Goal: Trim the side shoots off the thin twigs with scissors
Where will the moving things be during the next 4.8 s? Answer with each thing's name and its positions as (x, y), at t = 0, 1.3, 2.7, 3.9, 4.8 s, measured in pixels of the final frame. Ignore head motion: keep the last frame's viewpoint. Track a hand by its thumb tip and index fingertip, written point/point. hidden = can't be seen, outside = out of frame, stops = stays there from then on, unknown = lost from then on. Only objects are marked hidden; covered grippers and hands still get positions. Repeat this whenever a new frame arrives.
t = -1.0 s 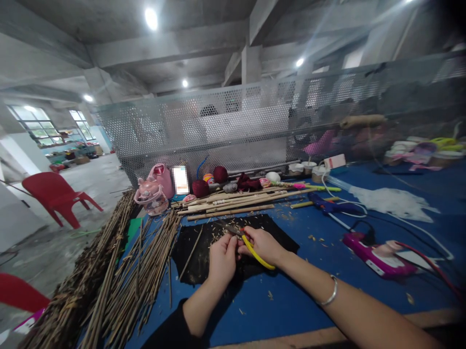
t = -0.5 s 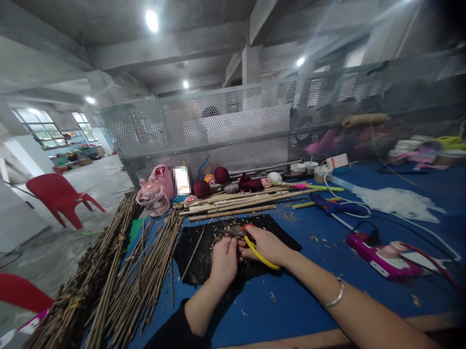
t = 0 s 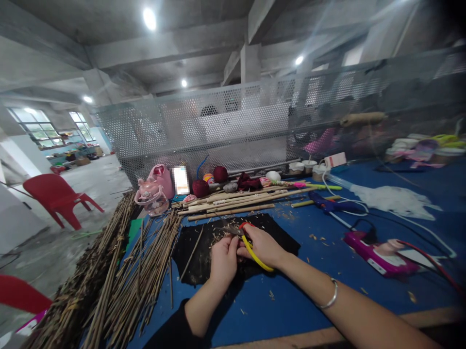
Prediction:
yellow-handled scissors: (245, 240) (247, 240) (245, 240) (246, 231) (251, 222)
short thin twig: (232, 236) (233, 235) (231, 234) (234, 232) (232, 222)
left hand: (239, 237)/(245, 246) (236, 236)/(241, 241) (235, 235)/(240, 240) (232, 233)/(235, 240) (234, 225)/(232, 221)
right hand: (239, 250)/(245, 239) (241, 248)/(244, 237) (238, 252)/(244, 236) (240, 234)/(249, 230) (245, 226)/(253, 228)

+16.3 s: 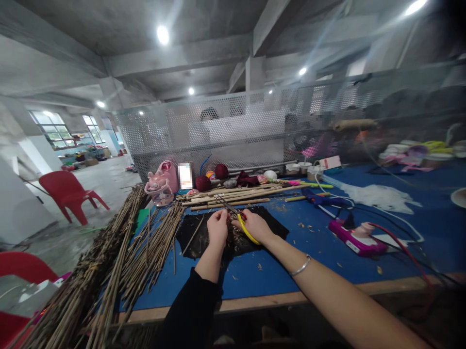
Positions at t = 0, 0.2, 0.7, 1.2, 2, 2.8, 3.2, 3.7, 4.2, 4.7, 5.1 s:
yellow-handled scissors: (240, 217) (241, 217) (239, 219) (239, 218) (239, 220) (243, 216) (247, 211) (247, 211) (243, 214) stops
thin brown twig: (193, 235) (193, 235) (193, 235) (193, 235) (193, 235) (193, 235) (200, 221) (206, 202) (234, 234) (238, 237) (236, 238)
left hand: (227, 210)/(228, 212) (227, 211)/(228, 211) (228, 213)/(231, 215) (226, 210)/(229, 210) (227, 212)/(231, 214) (219, 209)/(222, 215) (200, 222)/(197, 218) (205, 206)/(208, 207) (233, 214)/(234, 211) (235, 214)/(236, 213) (234, 214)/(237, 214)
right hand: (233, 222)/(242, 219) (233, 224)/(241, 216) (233, 225)/(240, 218) (232, 222)/(241, 223) (233, 226)/(239, 219) (238, 220)/(246, 216) (242, 214)/(248, 215) (240, 214)/(247, 215) (236, 222)/(240, 216) stops

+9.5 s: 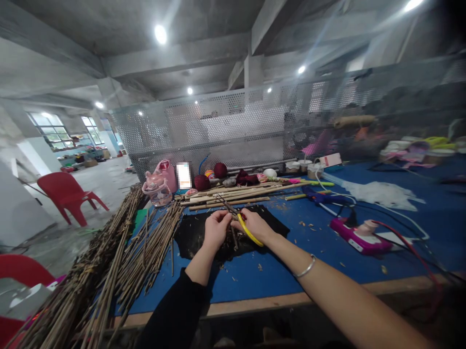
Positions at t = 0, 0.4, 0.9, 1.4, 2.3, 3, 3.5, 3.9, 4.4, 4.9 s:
thin brown twig: (234, 233) (233, 232) (232, 231) (235, 231) (233, 230) (230, 226) (231, 229) (230, 230) (230, 224) (229, 223)

